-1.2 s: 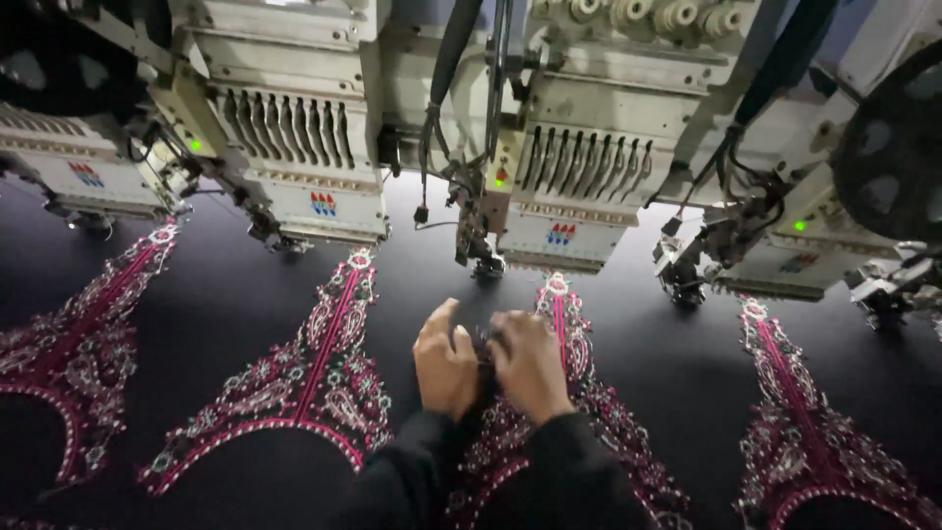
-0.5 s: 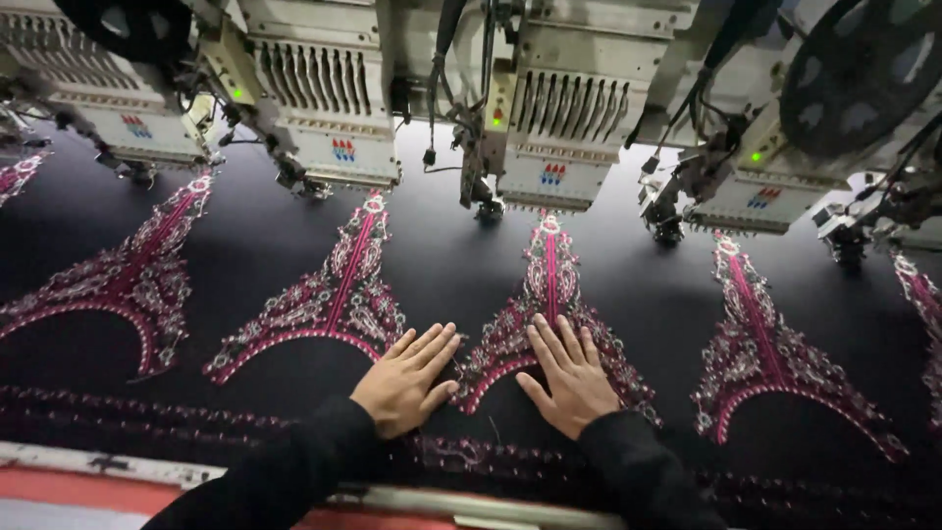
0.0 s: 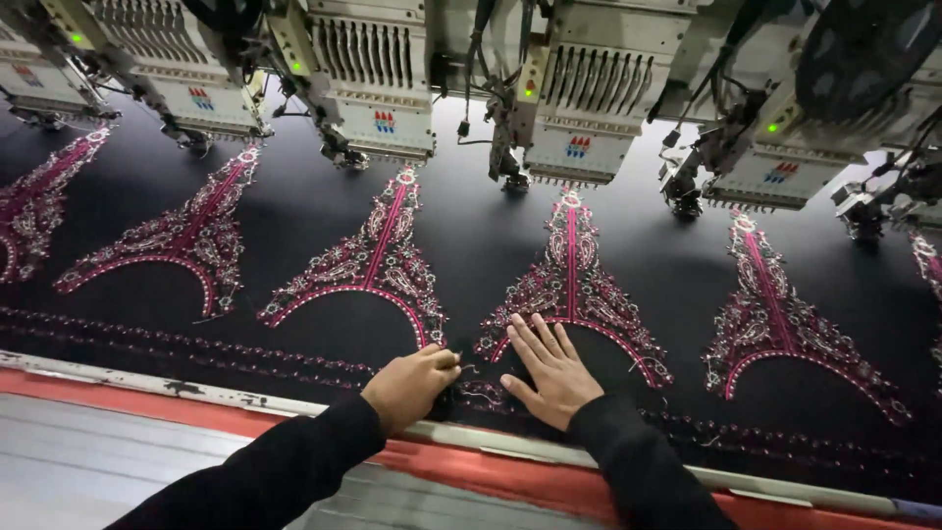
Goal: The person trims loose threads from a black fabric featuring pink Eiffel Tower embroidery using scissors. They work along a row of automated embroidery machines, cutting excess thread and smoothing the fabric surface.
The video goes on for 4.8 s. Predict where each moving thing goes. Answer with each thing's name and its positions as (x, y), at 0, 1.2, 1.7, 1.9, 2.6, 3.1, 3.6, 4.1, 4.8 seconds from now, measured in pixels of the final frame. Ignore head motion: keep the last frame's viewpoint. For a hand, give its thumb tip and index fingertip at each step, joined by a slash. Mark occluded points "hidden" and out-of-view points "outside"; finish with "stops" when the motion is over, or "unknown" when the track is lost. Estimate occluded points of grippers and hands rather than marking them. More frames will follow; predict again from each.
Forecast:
tangle of loose pink and white threads: (480, 393) (486, 398) (467, 357) (503, 371) (554, 386) (576, 385) (601, 386) (640, 367) (646, 373)
left hand: (438, 383)/(461, 371) (476, 399)/(473, 393) (475, 339)/(473, 340) (497, 371)/(503, 367) (563, 384)/(554, 382) (590, 386)/(598, 375) (618, 384)/(626, 379) (658, 346)/(665, 343) (656, 376)/(660, 368)
right hand: (503, 379)/(508, 327) (533, 394)/(520, 373) (544, 387)/(532, 367) (558, 381)/(544, 364) (671, 408)/(672, 389) (648, 359)/(651, 346) (680, 356)/(677, 358) (656, 357)/(657, 357) (703, 352)/(710, 350)

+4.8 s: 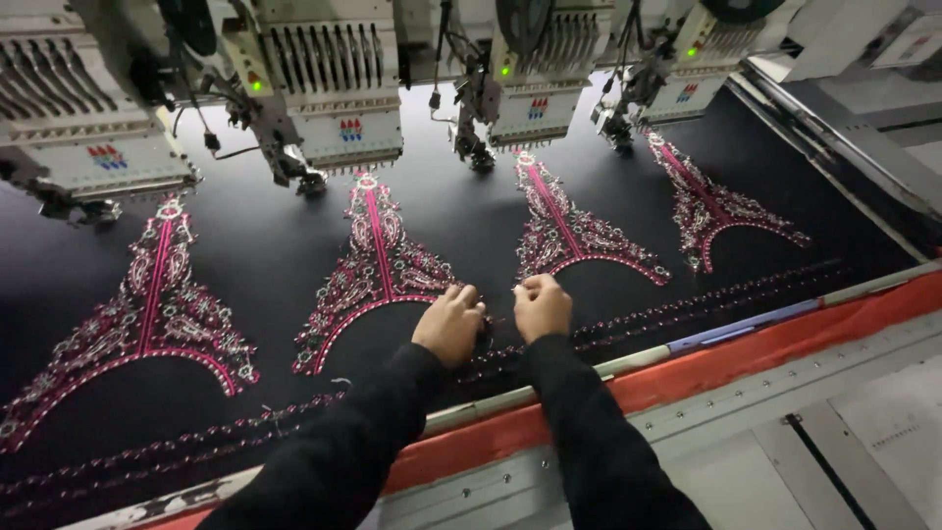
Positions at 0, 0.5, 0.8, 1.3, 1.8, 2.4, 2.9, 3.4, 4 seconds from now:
tangle of loose pink and white threads: (484, 325) (490, 329) (491, 332) (463, 338) (442, 314) hidden hidden hidden outside
left hand: (485, 326)/(487, 317) (484, 309)/(481, 303) (490, 319)/(486, 317) (472, 320)/(475, 316) (446, 293)/(451, 288) (487, 385)/(489, 352) (390, 377)/(391, 379) outside outside
right hand: (519, 288)/(526, 285) (530, 257)/(539, 256) (522, 252)/(520, 260) (528, 284)/(522, 287) (495, 324)/(484, 322) (500, 335)/(480, 326) (449, 391)/(446, 371) outside outside

